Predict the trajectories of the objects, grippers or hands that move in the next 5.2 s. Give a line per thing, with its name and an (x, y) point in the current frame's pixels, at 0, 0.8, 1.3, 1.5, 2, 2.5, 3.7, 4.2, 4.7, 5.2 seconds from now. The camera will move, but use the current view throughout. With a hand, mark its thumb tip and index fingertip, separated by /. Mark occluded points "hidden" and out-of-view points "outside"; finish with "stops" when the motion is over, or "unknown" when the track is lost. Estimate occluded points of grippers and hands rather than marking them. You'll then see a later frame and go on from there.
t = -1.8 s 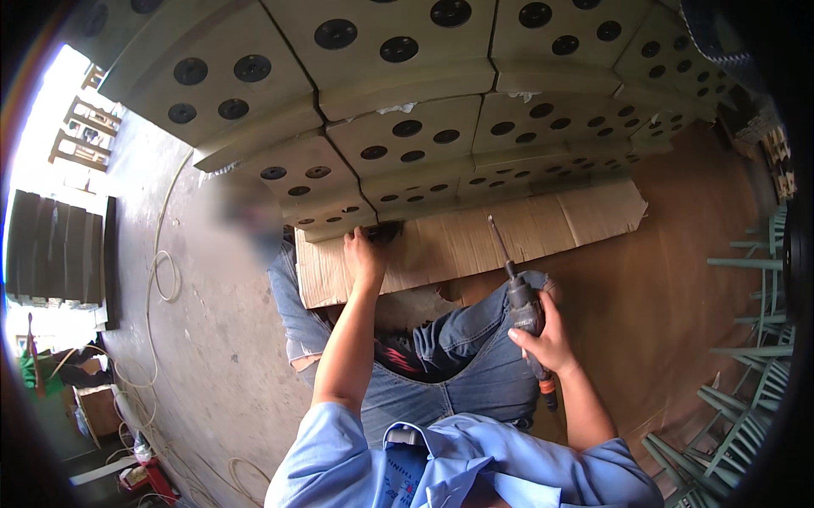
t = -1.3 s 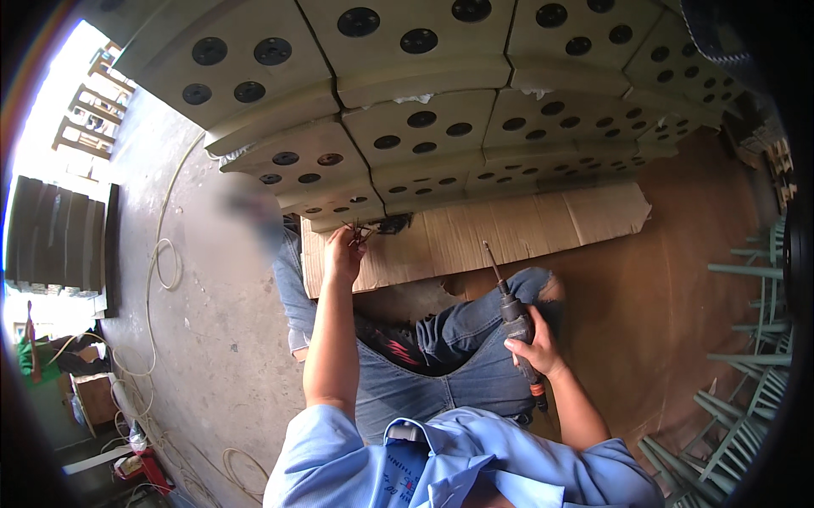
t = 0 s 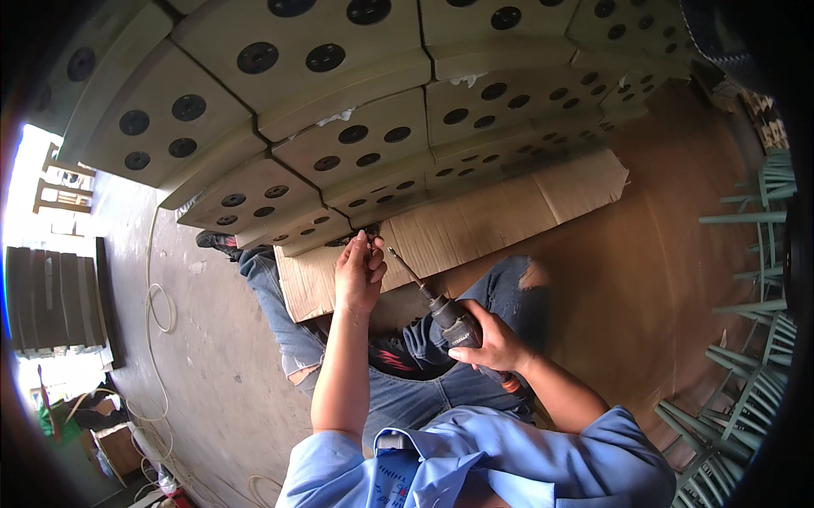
gray pneumatic screwdriver with orange collar: (458, 326) (497, 307) (531, 278) (545, 270) (548, 254) (560, 237) (564, 218) (557, 211) (550, 266) (558, 263)
handful of black screws: (370, 248) (443, 219) (497, 177) (504, 170) (511, 154) (513, 143) hidden (479, 188) (481, 168) (507, 166)
left hand: (357, 234)/(368, 238) (438, 192)/(444, 205) (495, 151)/(497, 166) (503, 141)/(506, 157) (506, 123)/(513, 142) (506, 111)/(515, 127) (485, 151)/(500, 162) (477, 162)/(486, 165) (477, 137)/(491, 146) (505, 128)/(517, 142)
right hand: (453, 354)/(451, 315) (488, 336)/(487, 296) (515, 302)/(529, 264) (533, 295)/(536, 259) (532, 279)/(541, 240) (546, 259)/(551, 229) (551, 235)/(554, 213) (544, 227)/(548, 200) (540, 293)/(547, 248) (552, 295)/(551, 248)

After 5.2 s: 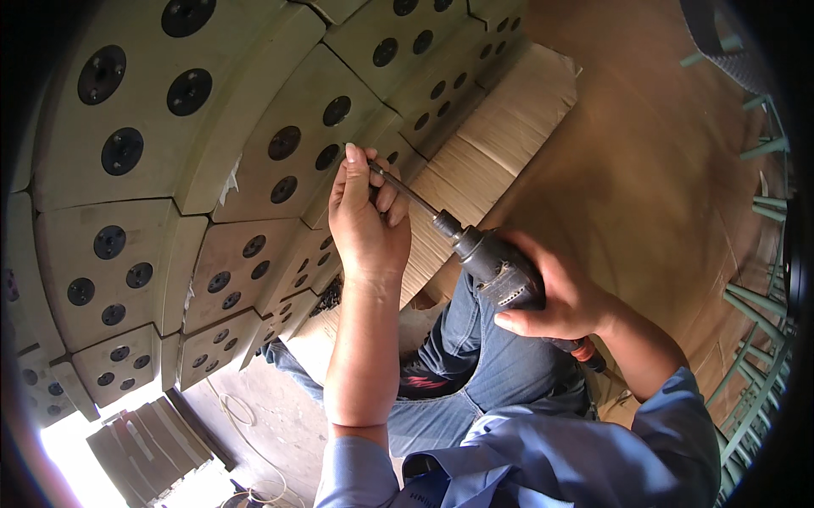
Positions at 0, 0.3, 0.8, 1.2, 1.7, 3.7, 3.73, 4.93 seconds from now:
gray pneumatic screwdriver with orange collar: (500, 269) (500, 257) (495, 241) (492, 236) (498, 236) (500, 230) (501, 230) (501, 214)
handful of black screws: (374, 193) (374, 173) hidden hidden hidden hidden hidden hidden
left hand: (344, 153)/(369, 156) (344, 127)/(374, 129) (349, 108)/(376, 116) (348, 106)/(372, 115) (350, 106)/(375, 115) (443, 144)/(469, 178) (442, 143)/(468, 177) (434, 130)/(465, 162)
right hand: (500, 321)/(488, 248) (498, 301)/(481, 242) (486, 289)/(478, 227) (483, 287)/(478, 224) (487, 287)/(482, 224) (488, 276)/(486, 214) (488, 274)/(486, 214) (489, 261)/(485, 207)

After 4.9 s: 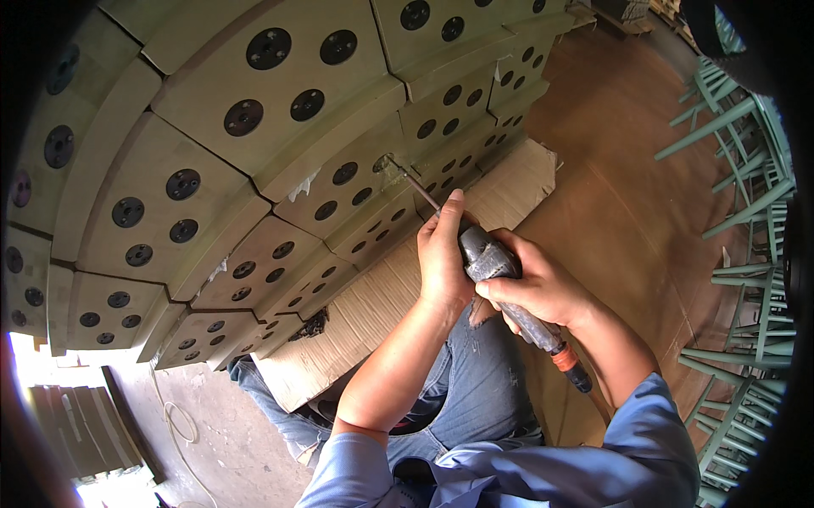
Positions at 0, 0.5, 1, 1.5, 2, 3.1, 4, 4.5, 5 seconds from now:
gray pneumatic screwdriver with orange collar: (490, 260) (480, 252) (478, 247) (473, 244) (474, 242) (462, 323) (457, 295) (453, 277) (440, 271)
handful of black screws: hidden hidden (423, 270) (411, 282) (393, 288) hidden hidden hidden (362, 265)
left hand: (452, 194)/(468, 222) (434, 187)/(456, 213) (413, 255)/(419, 250) (403, 265)/(408, 263) (384, 266)/(391, 263) (349, 215)/(357, 235) (362, 172)/(384, 186) (363, 224)/(378, 222) (347, 236)/(357, 236)
right hand: (481, 288)/(479, 255) (471, 282)/(473, 250) (466, 276)/(469, 246) (462, 272)/(466, 243) (463, 274)/(466, 240) (460, 363)/(449, 308) (448, 330)/(447, 290) (439, 312)/(443, 275) (424, 301)/(435, 270)

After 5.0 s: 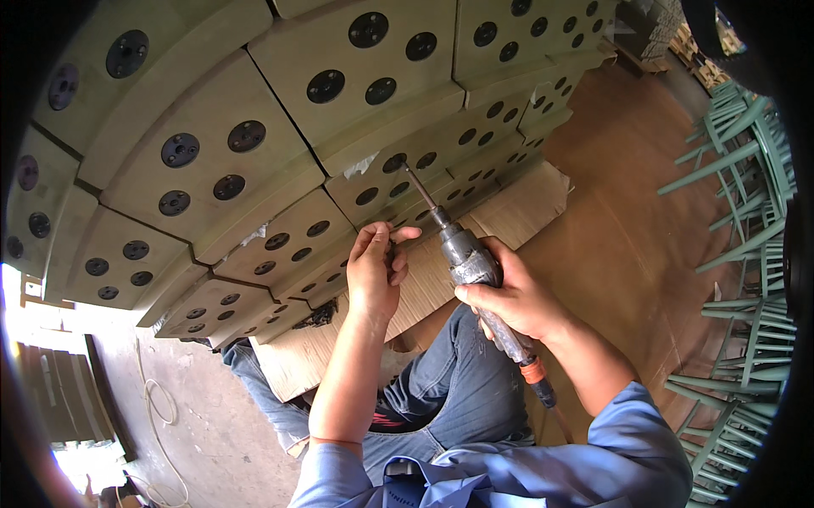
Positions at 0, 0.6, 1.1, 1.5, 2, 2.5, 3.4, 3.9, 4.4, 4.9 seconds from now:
gray pneumatic screwdriver with orange collar: (473, 264) (480, 310) (481, 316) (488, 312) (483, 291) (488, 287) (476, 262) (471, 267) (457, 342) (464, 338)
handful of black screws: (390, 255) (372, 234) (391, 228) (400, 218) hidden hidden (400, 277) (391, 285) (366, 270) (379, 258)
left hand: (379, 226)/(389, 227) (356, 199)/(367, 204) (374, 191)/(385, 202) (396, 181)/(405, 191) (397, 163)/(415, 165) (398, 164)/(417, 165) (389, 263)/(396, 257) (375, 267)/(382, 265) (350, 240)/(357, 246) (368, 225)/(374, 232)
right hand: (458, 290)/(466, 264) (470, 343)/(470, 296) (476, 354)/(470, 304) (482, 348)/(475, 299) (475, 325)/(473, 286) (479, 322)/(476, 282) (462, 292)/(471, 265) (457, 305)/(465, 268) (451, 377)/(448, 331) (458, 369)/(452, 326)

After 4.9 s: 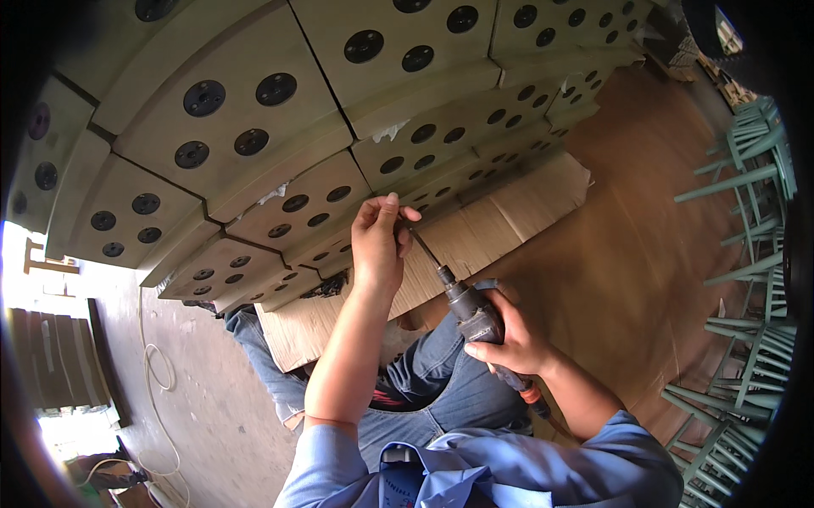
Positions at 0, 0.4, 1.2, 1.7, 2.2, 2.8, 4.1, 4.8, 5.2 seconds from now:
gray pneumatic screwdriver with orange collar: (478, 319) (475, 295) (477, 258) (485, 282) (491, 277) (506, 261) (467, 283) (459, 269) (458, 264)
left hand: (390, 195)/(395, 203) (406, 171)/(417, 180) (391, 204)/(411, 206) (426, 185)/(445, 186) (431, 182)/(441, 186) (432, 175)/(436, 190) (438, 218)/(461, 234) (411, 237)/(426, 236) (390, 269)/(396, 266)
right hand: (470, 350)/(467, 305) (463, 322)/(463, 283) (467, 288)/(471, 263) (473, 311)/(477, 273) (481, 305)/(480, 267) (502, 290)/(494, 254) (455, 308)/(458, 287) (449, 292)/(451, 269) (444, 289)/(450, 266)

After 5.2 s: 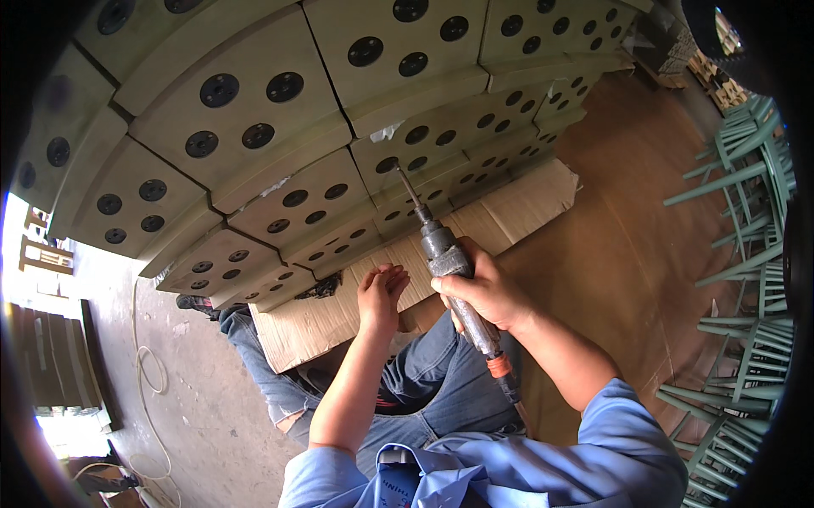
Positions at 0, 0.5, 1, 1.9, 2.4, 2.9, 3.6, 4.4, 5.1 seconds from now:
gray pneumatic screwdriver with orange collar: (449, 259) (450, 252) (451, 254) (456, 351) (450, 345) stops
left hand: (383, 270)/(389, 267) (375, 274)/(379, 271) (390, 281)/(396, 276) (344, 293)/(340, 283) (343, 289)/(323, 278) (326, 288)/(316, 280) (308, 289)/(309, 291) (304, 287)/(310, 289) (305, 287)/(311, 281)
right hand: (436, 282)/(442, 261) (436, 278)/(444, 259) (437, 278)/(443, 256) (449, 368)/(451, 345) (444, 367)/(447, 347) stops

